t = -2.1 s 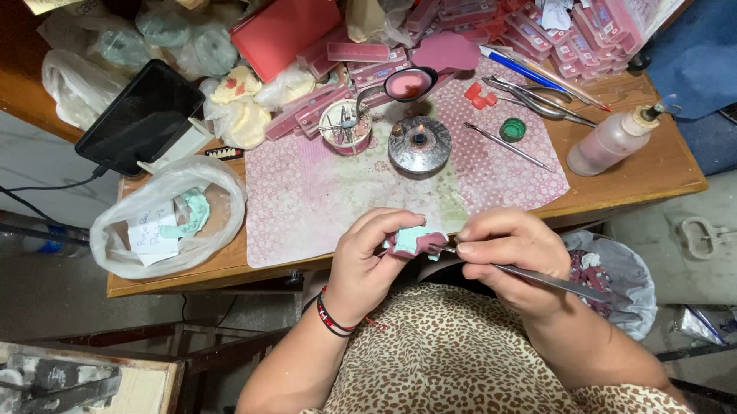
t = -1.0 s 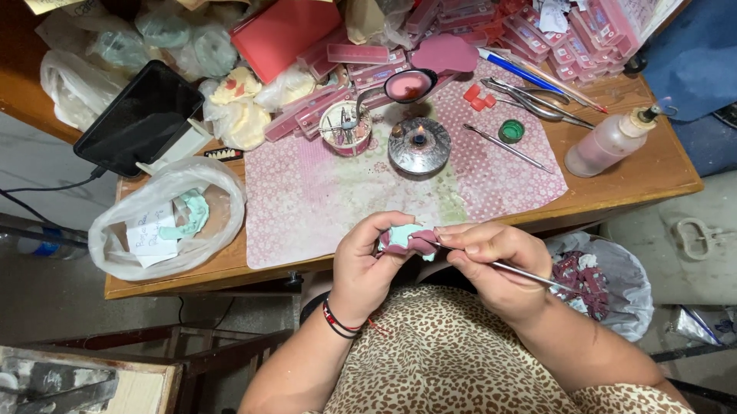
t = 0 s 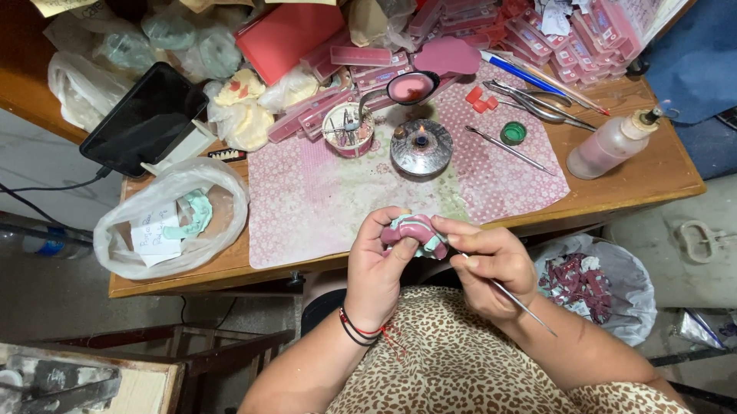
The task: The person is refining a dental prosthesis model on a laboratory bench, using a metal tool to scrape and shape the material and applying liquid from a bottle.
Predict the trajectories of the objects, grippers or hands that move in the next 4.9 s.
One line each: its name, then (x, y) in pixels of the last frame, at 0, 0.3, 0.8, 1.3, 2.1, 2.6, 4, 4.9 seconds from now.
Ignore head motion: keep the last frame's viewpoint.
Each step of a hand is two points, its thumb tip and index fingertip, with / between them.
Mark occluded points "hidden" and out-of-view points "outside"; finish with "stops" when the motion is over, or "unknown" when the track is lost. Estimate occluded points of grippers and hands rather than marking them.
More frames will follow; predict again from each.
green dental model with pink wax: (415, 235) (412, 231) (408, 230) (407, 237) (396, 235) (394, 238) (402, 225) (411, 234)
metal wax knife: (495, 283) (509, 223) (504, 274) (494, 280) (626, 276) (619, 190) (526, 261) (564, 253)
translucent pinkish squeeze bottle with nozzle: (609, 145) (609, 145) (609, 145) (609, 145) (609, 145) (601, 144) (482, 228) (604, 148)
left hand: (414, 236)/(403, 212) (413, 236)/(398, 212) (418, 237)/(394, 222) (416, 238)/(393, 230) (399, 237)/(390, 206) (402, 235)/(387, 202) (404, 234)/(381, 180) (421, 231)/(406, 192)
right hand: (445, 256)/(458, 263) (473, 199)/(485, 207) (452, 253)/(473, 259) (443, 253)/(462, 264) (643, 234)/(636, 213) (580, 157)/(628, 171) (477, 239)/(521, 252) (546, 225)/(525, 220)

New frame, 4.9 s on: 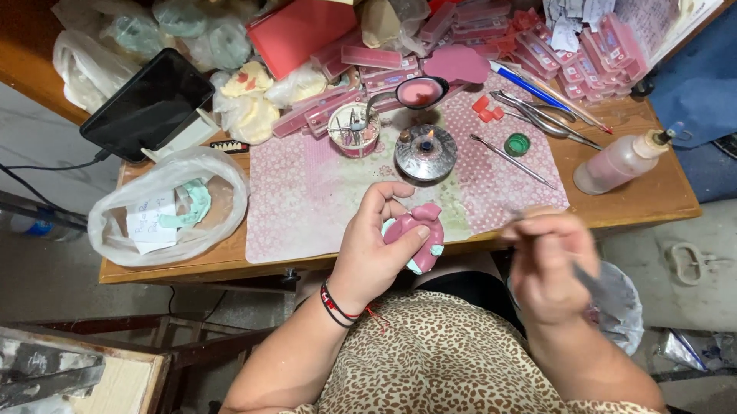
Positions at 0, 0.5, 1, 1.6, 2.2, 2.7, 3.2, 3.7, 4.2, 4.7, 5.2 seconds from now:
green dental model with pink wax: (415, 236) (410, 233) (409, 235) (411, 238) (411, 249) (410, 245) (411, 249) (412, 245) (413, 245) (413, 248) (411, 252)
metal wax knife: (567, 265) (484, 285) (474, 287) (479, 288) (507, 280) (476, 294) (485, 293) (472, 291) (468, 291) (476, 297) (490, 272)
left hand: (424, 234)/(412, 194) (418, 229)/(404, 191) (417, 230)/(403, 195) (413, 234)/(394, 198) (414, 249)/(401, 205) (414, 249)/(400, 208) (414, 251)/(401, 210) (417, 249)/(403, 209) (417, 246)/(401, 207) (416, 249)/(401, 209) (416, 253)/(407, 210)
right hand: (550, 236)/(528, 230) (432, 258)/(452, 260) (429, 248)/(445, 265) (436, 252)/(450, 265) (455, 264)/(470, 268) (430, 261)/(447, 278) (443, 263)/(455, 277) (427, 263)/(442, 276) (427, 260)/(442, 274) (441, 264)/(447, 278) (449, 257)/(455, 265)

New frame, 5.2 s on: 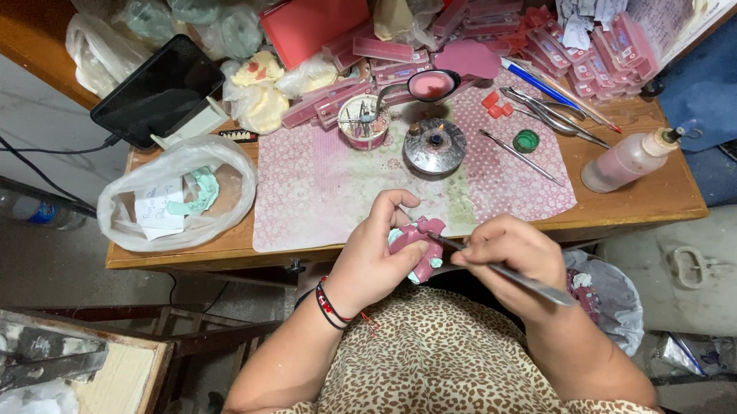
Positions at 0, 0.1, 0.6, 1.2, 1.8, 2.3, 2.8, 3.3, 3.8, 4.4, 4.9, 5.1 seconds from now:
metal wax knife: (497, 268) (549, 275) (489, 263) (628, 292) (570, 297) (646, 278) (570, 293) (535, 293) (527, 291) (523, 297) (596, 278) (691, 256)
left hand: (423, 247)/(415, 204) (420, 244)/(413, 206) (432, 248)/(427, 224) (434, 245)/(424, 236) (435, 257)/(430, 222) (431, 253)/(428, 228) (436, 244)/(427, 215) (432, 252)/(428, 224) (423, 247)/(423, 226) (424, 253)/(424, 228) (425, 245)/(408, 219) (423, 239)/(414, 215)
right hand: (457, 252)/(463, 260) (495, 243)/(476, 236) (440, 236)/(478, 247) (613, 282)/(628, 276) (522, 255)/(560, 284) (638, 223)/(658, 254) (525, 269)/(511, 249) (471, 284)/(498, 276) (458, 281)/(488, 281) (460, 278)/(489, 284) (566, 253)/(554, 257) (692, 196)/(703, 203)

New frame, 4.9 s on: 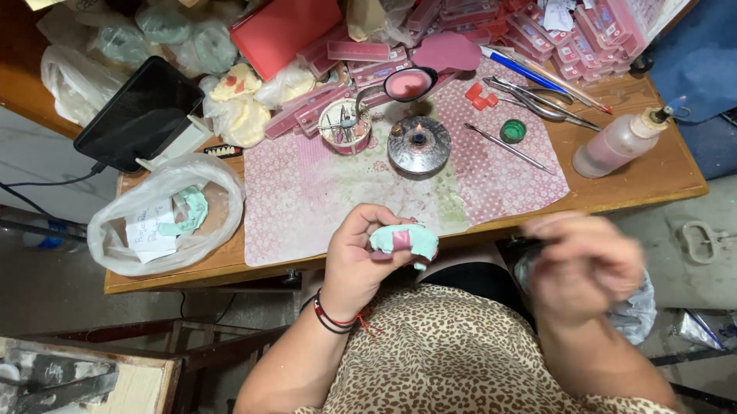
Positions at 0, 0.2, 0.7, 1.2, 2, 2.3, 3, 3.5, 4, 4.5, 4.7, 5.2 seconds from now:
green dental model with pink wax: (404, 243) (402, 241) (398, 230) (395, 223) (411, 235) (412, 236) (413, 243) (411, 242) (408, 244) (409, 247) (408, 252) (407, 259)
metal wax knife: (587, 274) (687, 242) (615, 213) (504, 275) (634, 195) (657, 205) (515, 275) (504, 275) (506, 282) (517, 281) (520, 290) (515, 299)
translucent pinkish squeeze bottle with nozzle: (616, 144) (616, 144) (599, 164) (461, 239) (618, 150) (616, 142) stops
left hand: (413, 251)/(394, 226) (410, 245)/(399, 221) (399, 232)/(399, 206) (389, 224)/(367, 197) (415, 240)/(412, 215) (416, 241)/(415, 214) (422, 253)/(418, 224) (420, 252)/(418, 222) (415, 253)/(412, 225) (422, 255)/(416, 228) (421, 253)/(412, 235) (417, 259)/(408, 244)
right hand: (554, 250)/(544, 254) (685, 180)/(696, 186) (566, 183)/(628, 185) (452, 261)/(502, 255) (585, 166)/(650, 167) (646, 167)/(684, 170) (455, 260)/(458, 249) (442, 261)/(465, 264) (448, 268)/(467, 274) (468, 265)/(486, 268) (475, 280)/(493, 278) (468, 286)/(484, 284)

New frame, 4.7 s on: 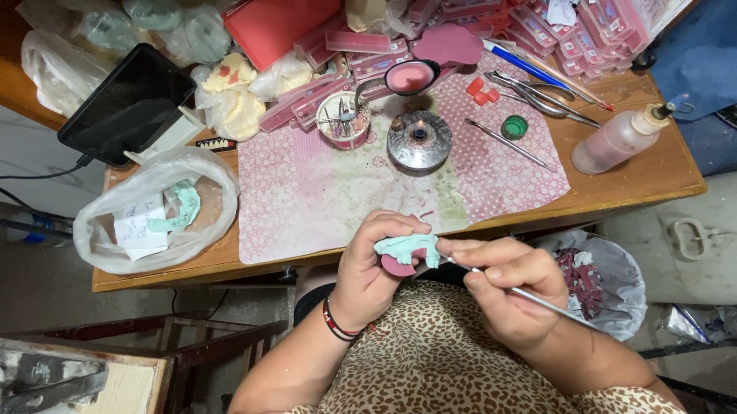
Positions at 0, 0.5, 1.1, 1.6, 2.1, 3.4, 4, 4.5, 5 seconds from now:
green dental model with pink wax: (407, 253) (405, 260) (401, 255) (409, 262) (406, 264) (337, 225) (395, 227) (407, 218) (410, 221)
metal wax knife: (521, 293) (515, 302) (515, 283) (512, 287) (495, 292) hidden (633, 186) (516, 264) (514, 262)
translucent pinkish squeeze bottle with nozzle: (615, 140) (615, 140) (615, 140) (615, 140) (615, 140) (615, 140) (615, 145) (474, 236) (468, 237)
left hand: (420, 254)/(411, 235) (416, 261)/(406, 245) (414, 256)/(406, 235) (427, 276)/(427, 241) (420, 274)/(424, 244) (337, 226)/(330, 202) (388, 228)/(396, 196) (399, 231)/(412, 176) (404, 237)/(417, 182)
right hand: (474, 282)/(493, 280) (467, 289)/(484, 287) (475, 275)/(495, 273) (449, 281)/(473, 283) (435, 279)/(457, 286) (592, 248)/(631, 243) (583, 158)/(641, 161) (458, 254)/(508, 252) (462, 247)/(507, 254)

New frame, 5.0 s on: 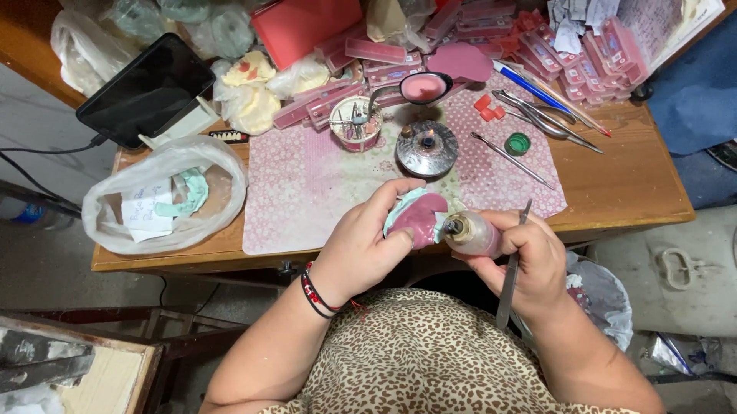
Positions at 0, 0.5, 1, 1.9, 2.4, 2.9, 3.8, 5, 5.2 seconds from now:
green dental model with pink wax: (416, 217) (420, 221) (427, 231) (428, 226) (424, 225) (421, 225) (415, 234) (426, 249) (432, 235)
metal wax knife: (512, 265) (617, 229) (670, 242) (473, 290) (468, 291) (469, 291) (483, 277) (496, 264) (505, 250)
translucent pinkish squeeze bottle with nozzle: (472, 235) (590, 185) (626, 169) stops
left hand: (410, 231)/(426, 181) (407, 218)/(419, 191) (428, 230)/(437, 212) (426, 229)/(429, 202) (423, 230)/(426, 201) (417, 229)/(414, 197) (408, 235)/(414, 210) (422, 245)/(421, 224) (436, 258)/(430, 215)
right hand: (463, 248)/(507, 257) (561, 200)/(623, 204) (668, 210)/(697, 211) (435, 258)/(454, 269) (434, 256)/(453, 272) (430, 253)/(448, 271) (439, 252)/(458, 264) (443, 251)/(479, 249) (451, 234)/(485, 235)

